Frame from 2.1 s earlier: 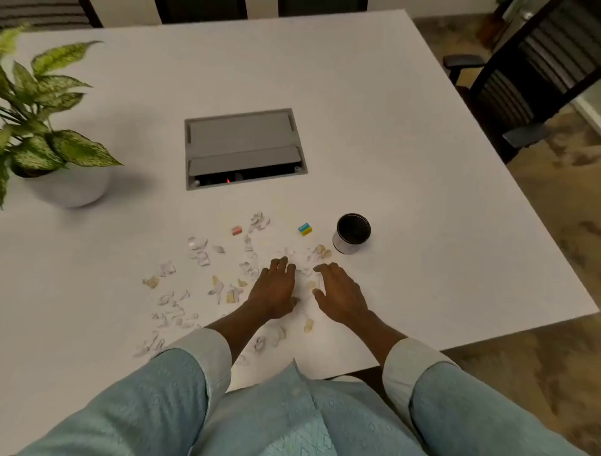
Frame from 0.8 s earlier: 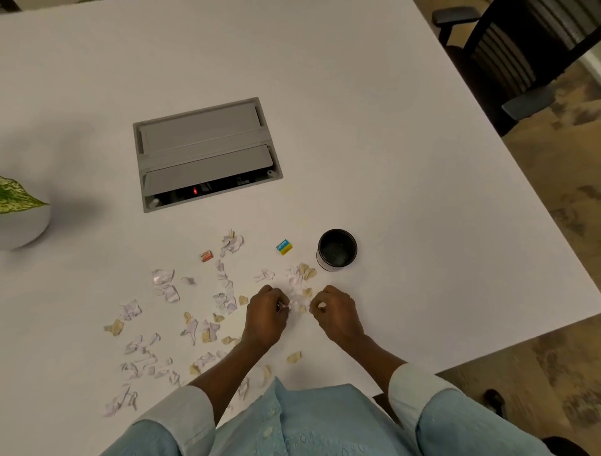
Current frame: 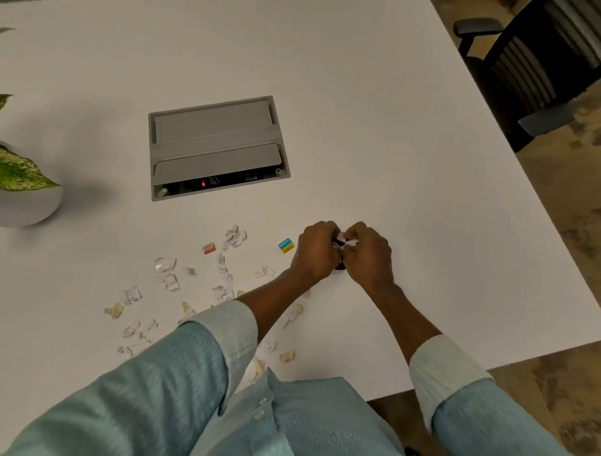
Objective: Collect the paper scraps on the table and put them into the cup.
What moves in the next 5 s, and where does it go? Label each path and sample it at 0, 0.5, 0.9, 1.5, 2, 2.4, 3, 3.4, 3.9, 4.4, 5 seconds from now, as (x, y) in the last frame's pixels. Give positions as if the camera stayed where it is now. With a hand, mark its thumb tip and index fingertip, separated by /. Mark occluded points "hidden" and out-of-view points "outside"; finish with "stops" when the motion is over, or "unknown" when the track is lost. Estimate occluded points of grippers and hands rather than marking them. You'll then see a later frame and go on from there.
bunch of white paper scraps: (342, 241) (335, 254) (335, 254) (335, 254) hidden hidden hidden hidden hidden hidden hidden
bunch of white and tan paper scraps: (302, 274) (302, 274) (296, 279) (290, 297) (321, 255) (339, 249) (333, 252) (333, 252) (333, 252) (333, 252) hidden
bunch of white paper scraps: hidden hidden hidden hidden hidden hidden (292, 299) (292, 299) (296, 300) (321, 275) (337, 248)
left hand: (336, 251)/(335, 246) (278, 289)/(272, 267) (295, 324)/(268, 270) (275, 302)/(278, 298) (307, 259)/(307, 258) (323, 244)/(328, 247) (281, 282)/(280, 260) (278, 313)/(277, 264) (276, 307)/(283, 292) (295, 269)/(302, 267) (317, 251)/(331, 246)
right hand: (348, 249)/(349, 241) (314, 290)/(316, 282) (295, 320)/(298, 272) (310, 322)/(305, 301) (323, 261)/(327, 258) (347, 246)/(350, 243) (318, 280)/(320, 273) (281, 323)/(302, 288) (295, 304)/(297, 299) (320, 277)/(321, 271) (347, 250)/(346, 243)

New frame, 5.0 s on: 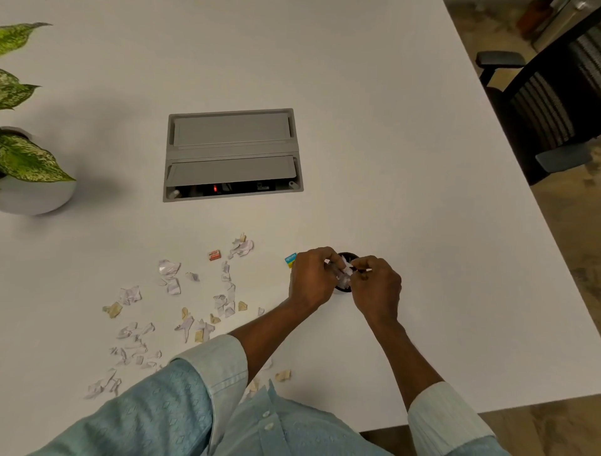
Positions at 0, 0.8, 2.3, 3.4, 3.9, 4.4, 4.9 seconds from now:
blue and yellow paper piece: (291, 260) (290, 258) (344, 281) stops
tiny white paper scraps: hidden (287, 321) (287, 321) (289, 325) (333, 276) (336, 277) hidden
left hand: (325, 271)/(340, 269) (279, 347)/(264, 289) (276, 350)/(263, 290) (275, 349)/(263, 290) (276, 350)/(263, 291) (275, 346)/(264, 291) (252, 387)/(231, 354)
right hand: (355, 274)/(355, 267) (294, 301)/(287, 276) (310, 307)/(311, 300) (298, 366)/(297, 352) (334, 286)/(331, 283) (342, 277)/(338, 275) (277, 385)/(286, 348)

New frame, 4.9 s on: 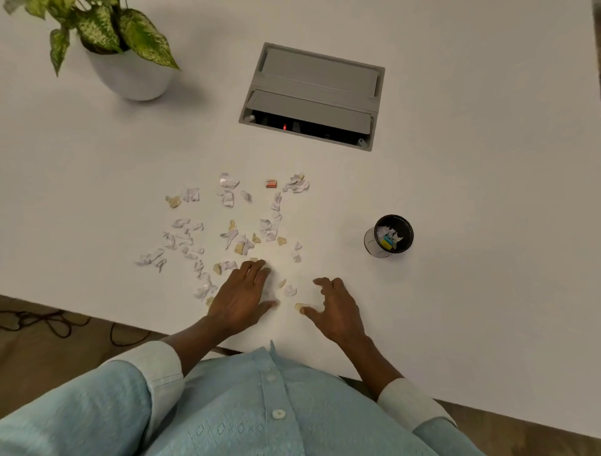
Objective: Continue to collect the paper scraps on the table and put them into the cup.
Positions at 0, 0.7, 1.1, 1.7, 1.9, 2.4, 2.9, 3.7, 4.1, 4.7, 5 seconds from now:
bunch of white and tan paper scraps: (290, 291) (272, 296) (287, 301) (380, 242) (399, 227) (389, 233) (389, 233) (389, 233) (389, 233) hidden hidden
bunch of white and tan paper scraps: hidden hidden (269, 274) (269, 274) (269, 274) (269, 274) (269, 274) (279, 285) (284, 276) (393, 229) (402, 232)
left hand: (276, 302)/(265, 269) (259, 312)/(266, 277) (253, 308)/(260, 303) (354, 252)/(356, 252) (380, 230)/(386, 227) (374, 215)/(376, 215) (265, 279)/(261, 251) (263, 286)/(274, 274) (263, 270)/(269, 269) (383, 229)/(388, 226) (395, 230)/(401, 226)
right hand: (299, 308)/(315, 283) (267, 303)/(274, 288) (289, 301)/(294, 301) (382, 256)/(387, 256) (404, 241)/(406, 239) (410, 237)/(408, 232) (285, 315)/(303, 286) (277, 290)/(280, 283) (291, 286)/(291, 284) (404, 236)/(405, 231) (424, 236)/(414, 227)

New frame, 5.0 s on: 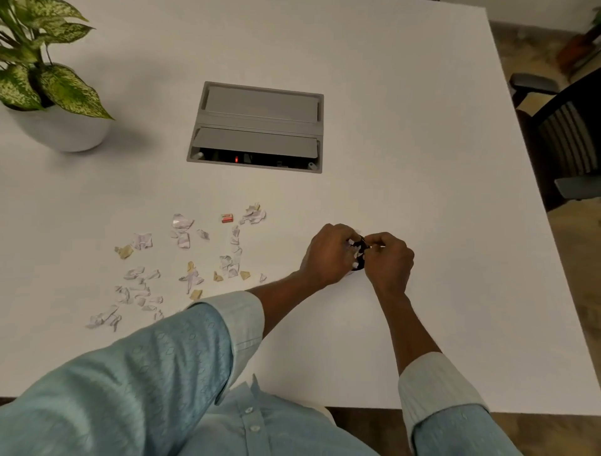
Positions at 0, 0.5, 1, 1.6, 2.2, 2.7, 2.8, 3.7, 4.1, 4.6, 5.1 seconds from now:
bunch of white paper scraps: (230, 264) (230, 264) (233, 258) (251, 280) (291, 265) (353, 251) (349, 254) stops
bunch of white and tan paper scraps: (182, 314) (182, 314) (182, 314) (182, 314) (182, 314) (182, 314) (182, 314) (201, 329) (209, 335) (225, 333) (274, 282)
left hand: (349, 250)/(354, 244) (253, 297)/(243, 281) (239, 293)/(222, 248) (232, 281)/(239, 279) (293, 263)/(293, 262) (341, 256)/(349, 235) (334, 262)/(343, 239) (204, 364)/(184, 304) (201, 352)/(207, 313) (201, 339)/(208, 337) (280, 283)/(278, 281)
right hand: (378, 250)/(368, 243) (286, 285)/(292, 270) (258, 331)/(264, 267) (258, 301)/(253, 298) (317, 273)/(316, 268) (374, 256)/(367, 240) (370, 256)/(362, 241) (228, 315)/(234, 279) (214, 354)/(216, 325) (232, 334)/(229, 331) (306, 282)/(310, 278)

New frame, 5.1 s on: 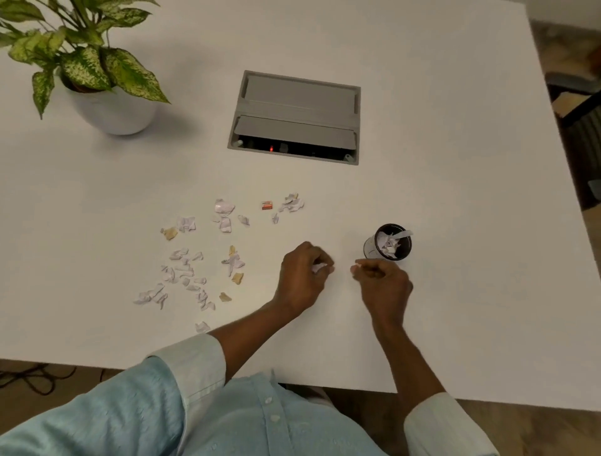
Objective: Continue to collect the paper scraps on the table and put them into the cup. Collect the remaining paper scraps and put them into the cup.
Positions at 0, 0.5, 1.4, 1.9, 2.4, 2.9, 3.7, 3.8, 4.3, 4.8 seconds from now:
bunch of white and tan paper scraps: (321, 267) (401, 241) (391, 244) stops
small tan paper scrap: hidden hidden (402, 290) (317, 286) (298, 289) (365, 241) hidden hidden hidden hidden
bunch of white and tan paper scraps: (205, 299) (205, 299) (205, 299) (205, 299) (205, 299) (205, 299) (205, 299) (205, 299) (205, 299) (218, 295)
left hand: (329, 268)/(328, 266) (403, 234)/(404, 233) (292, 316)/(284, 257) (287, 320)/(284, 253) (287, 317)/(284, 253) (288, 317)/(284, 251) (283, 309)/(281, 256) (279, 302)/(278, 265) (217, 336)/(192, 298) (214, 320)/(204, 279)
right hand: (353, 268)/(358, 265) (413, 242)/(410, 233) (392, 298)/(402, 284) (306, 296)/(314, 280) (298, 291)/(298, 288) (369, 249)/(367, 243) (360, 266)/(351, 258) (338, 276)/(328, 268) (236, 335)/(247, 296) (222, 305)/(240, 259)

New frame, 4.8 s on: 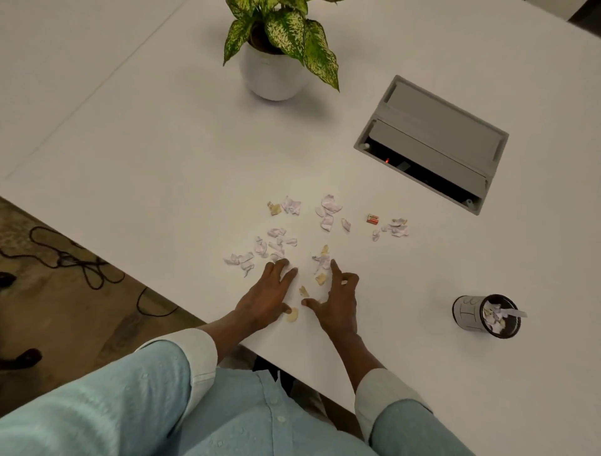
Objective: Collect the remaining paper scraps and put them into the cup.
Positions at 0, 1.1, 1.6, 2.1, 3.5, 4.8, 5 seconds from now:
bunch of white and tan paper scraps: (297, 287) (347, 296) (489, 317) (517, 318) (494, 314) stops
small tan and white paper scrap: hidden hidden (313, 296) (313, 296) (313, 296) (297, 293) (299, 293)
left hand: (288, 309)/(292, 267) (324, 292)/(330, 288) (476, 309)/(483, 308) (521, 320)/(523, 318) (383, 330)/(411, 287) (278, 274)/(268, 237) (275, 264)/(274, 246)
right hand: (302, 300)/(334, 263) (359, 307)/(363, 302) (491, 322)/(498, 322) (524, 324)/(527, 314) (487, 317)/(493, 312) (292, 298)/(297, 291) (298, 296)/(298, 294)

